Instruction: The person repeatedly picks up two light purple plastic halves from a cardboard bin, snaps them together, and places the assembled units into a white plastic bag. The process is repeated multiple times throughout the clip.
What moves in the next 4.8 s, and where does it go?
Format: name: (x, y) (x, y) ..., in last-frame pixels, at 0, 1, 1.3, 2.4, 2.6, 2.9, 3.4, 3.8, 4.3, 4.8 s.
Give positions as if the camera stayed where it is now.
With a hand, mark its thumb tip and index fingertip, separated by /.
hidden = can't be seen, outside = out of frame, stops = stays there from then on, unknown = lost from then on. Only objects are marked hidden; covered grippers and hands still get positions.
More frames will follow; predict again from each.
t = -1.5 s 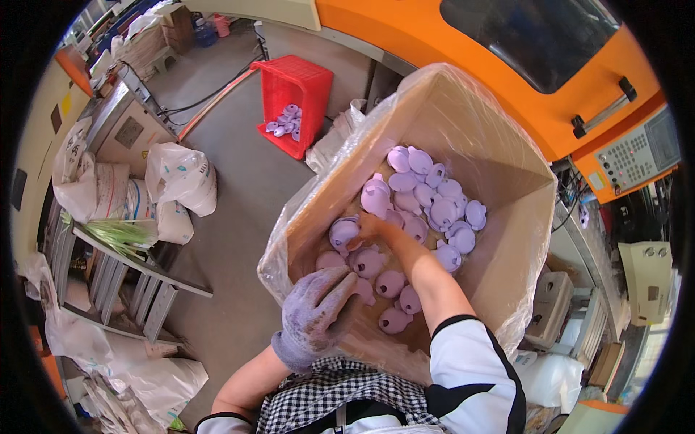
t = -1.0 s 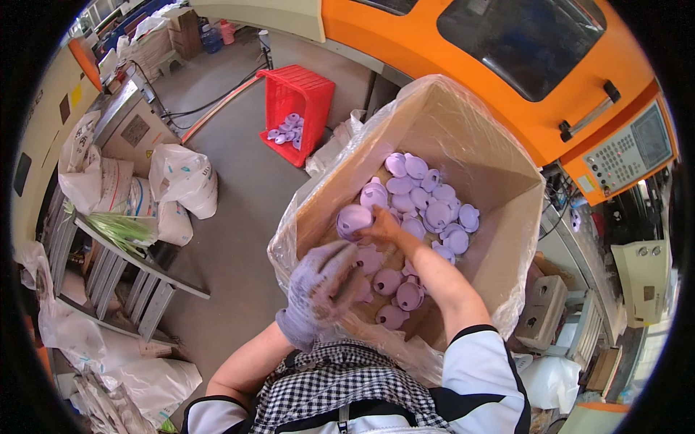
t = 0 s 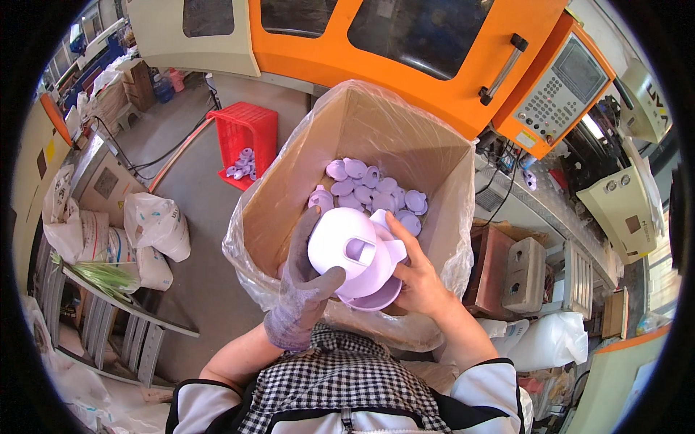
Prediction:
stack of light purple plastic shells: (354, 254) (332, 245) (339, 246) (485, 366) (504, 401) (511, 424) outside outside outside outside
light purple plastic shells: hidden (401, 266) (401, 265) (519, 407) outside outside outside outside stops
left hand: (343, 276)/(318, 212) (324, 284)/(303, 208) (328, 278)/(313, 208) (465, 384)/(491, 322) (495, 414)/(517, 368) (505, 433)/(527, 399) outside/(534, 414) outside/(535, 419) outside/(525, 413) outside/(525, 414)
right hand: (380, 286)/(374, 263) (440, 267)/(414, 250) (450, 267)/(414, 250) (518, 431)/(528, 410) outside outside outside outside outside outside

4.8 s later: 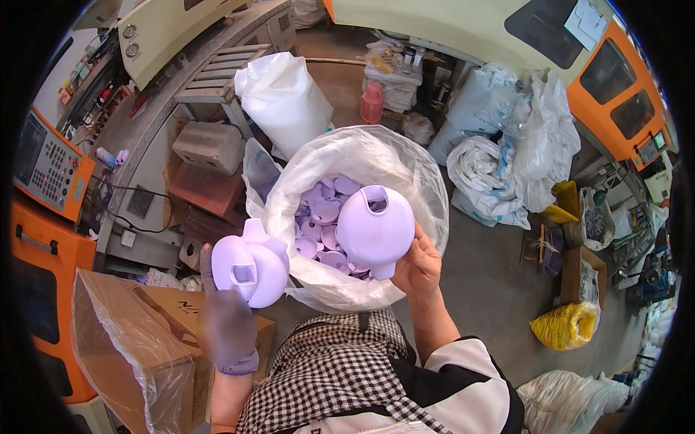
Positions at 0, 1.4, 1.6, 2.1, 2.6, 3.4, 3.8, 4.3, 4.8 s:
stack of light purple plastic shells: (250, 267) (272, 252) (275, 249) (314, 240) (333, 228) (344, 222) (346, 223) (364, 201) hidden
light purple plastic shell: hidden hidden hidden (262, 244) (271, 232) (308, 264) (281, 228) (325, 220) hidden
left hand: (239, 291)/(207, 251) (292, 286)/(216, 233) (299, 286)/(210, 233) (253, 267)/(236, 219) (246, 237)/(250, 211) (292, 273)/(301, 256) (255, 242)/(282, 244) (315, 246)/(317, 237) (223, 333)/(216, 316)
right hand: (414, 246)/(394, 212) (314, 262)/(295, 228) (320, 261)/(299, 228) (340, 247)/(324, 219) (365, 233)/(349, 212) (383, 229)/(367, 219) (388, 219)/(363, 205) (384, 212)/(378, 207) (244, 227)/(243, 224)

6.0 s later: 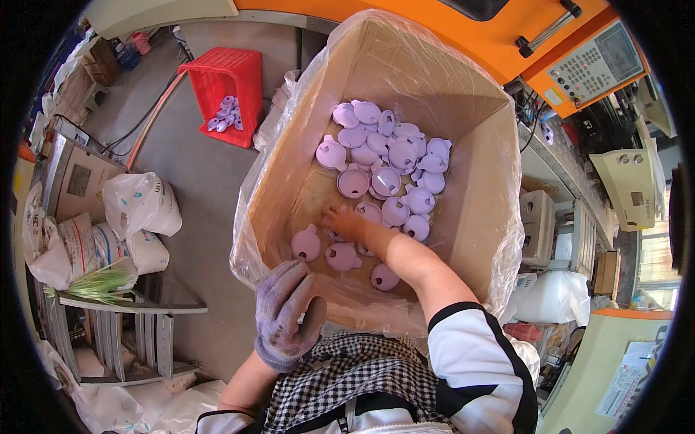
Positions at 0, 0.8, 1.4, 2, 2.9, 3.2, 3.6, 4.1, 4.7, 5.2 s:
stack of light purple plastic shells: (353, 182) (350, 164) (365, 164) hidden outside outside outside outside outside hidden
light purple plastic shell: hidden hidden hidden hidden hidden (538, 398) (528, 396) (524, 393) (523, 398) hidden
left hand: (314, 297)/(313, 280) (315, 296)/(321, 280) (314, 291)/(322, 275) (359, 276)/(320, 215) (538, 400)/(532, 399) (542, 392)/(541, 391) (533, 389)/(531, 390) (528, 387)/(526, 386) (527, 392)/(524, 391) (517, 403)/(521, 391)
right hand: (343, 244)/(318, 221) (342, 205)/(340, 181) (353, 186)/(349, 177) (408, 165)/(395, 145) (524, 423)/(527, 411) outside/(516, 429) outside/(516, 426) outside/(519, 423) (509, 427)/(518, 424) (503, 400)/(514, 397)

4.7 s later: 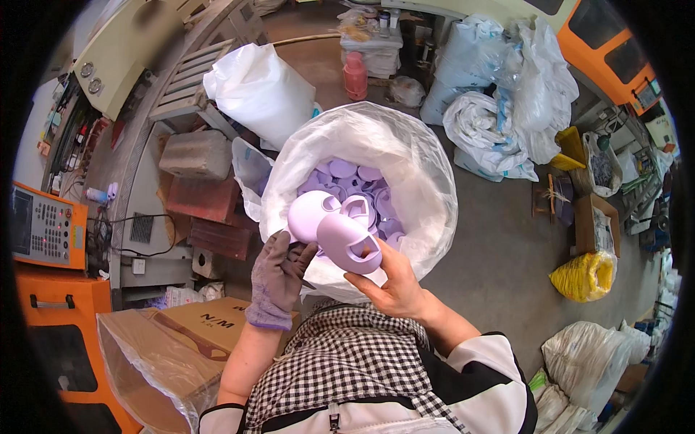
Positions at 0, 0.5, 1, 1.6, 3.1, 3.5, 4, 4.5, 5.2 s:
bunch of light purple plastic shells: hidden hidden hidden hidden (185, 373) (152, 395) (150, 394) (382, 277) (387, 232)
light purple plastic shell: hidden hidden hidden hidden hidden hidden (137, 392) (295, 282) (342, 216)
left hand: (280, 236)/(289, 230) (267, 301)/(259, 280) outside outside outside outside (139, 411)/(133, 380) (262, 297)/(286, 275) (305, 239)/(333, 231)
right hand: (349, 277)/(350, 243) (335, 237)/(329, 213) (143, 381)/(129, 382) (230, 347)/(224, 350) (186, 365)/(177, 365) (161, 391)/(152, 395) (151, 401)/(138, 379) (370, 277)/(341, 266) (393, 231)/(381, 216)

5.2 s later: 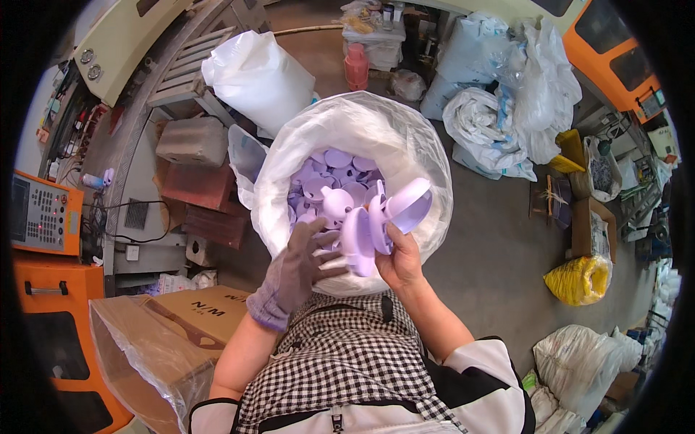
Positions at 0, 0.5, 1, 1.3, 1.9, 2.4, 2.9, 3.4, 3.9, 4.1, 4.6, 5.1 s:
bunch of light purple plastic shells: (382, 222) (370, 250) (373, 243) (378, 249) (368, 228) (366, 221) (379, 198) (372, 208) (390, 200) (382, 205) (367, 229) (369, 235)
light purple plastic shell: hidden (323, 238) (318, 226) (330, 227) (311, 223) hidden hidden hidden hidden hidden hidden hidden
light purple plastic shell: hidden hidden hidden hidden hidden hidden (345, 250) (355, 246) (349, 250) (345, 248) (311, 229) (302, 225)
left hand: (297, 224)/(326, 219) (350, 271)/(304, 199) (358, 257)/(294, 196) (369, 262)/(302, 197) (334, 238)/(290, 202) (322, 227)/(334, 226) (324, 258)/(328, 241) (334, 251)/(338, 223) (333, 269)/(330, 234) (329, 268)/(324, 232) (297, 246)/(293, 219) (287, 241)/(281, 215)
right hand: (388, 221)/(377, 206) (381, 239)/(385, 232) (372, 228)/(365, 214) (360, 233)/(349, 219) (366, 213)/(348, 205) (367, 203)/(346, 198) (359, 211)/(371, 195) (354, 229)/(371, 210) (373, 231)/(389, 205) (384, 230)/(386, 218) (405, 216)/(364, 226) (418, 222)/(371, 226)

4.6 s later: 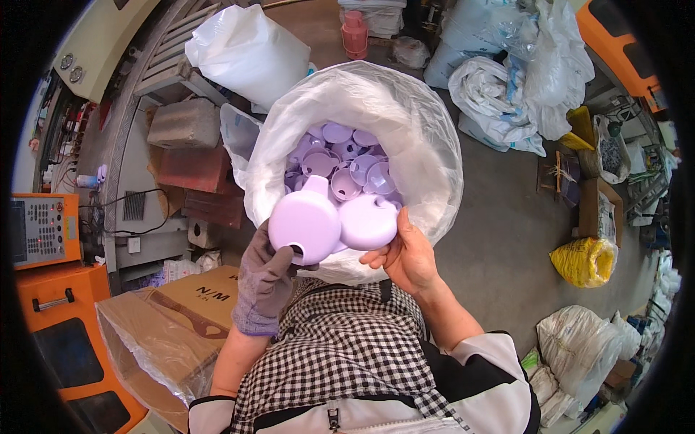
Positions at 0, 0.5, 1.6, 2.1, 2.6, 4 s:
handful of light purple plastic shells: hidden hidden hidden hidden (173, 341) (211, 362)
left hand: (289, 248)/(285, 214) (277, 243)/(272, 210) (227, 350)/(190, 333) (192, 430)/(181, 432) (205, 432)/(194, 433) (203, 431)/(193, 429)
right hand: (410, 206)/(364, 216) (424, 214)/(372, 218) (237, 253)/(221, 240) (142, 366)/(130, 367) (180, 345)/(163, 338) (206, 369)/(206, 352)

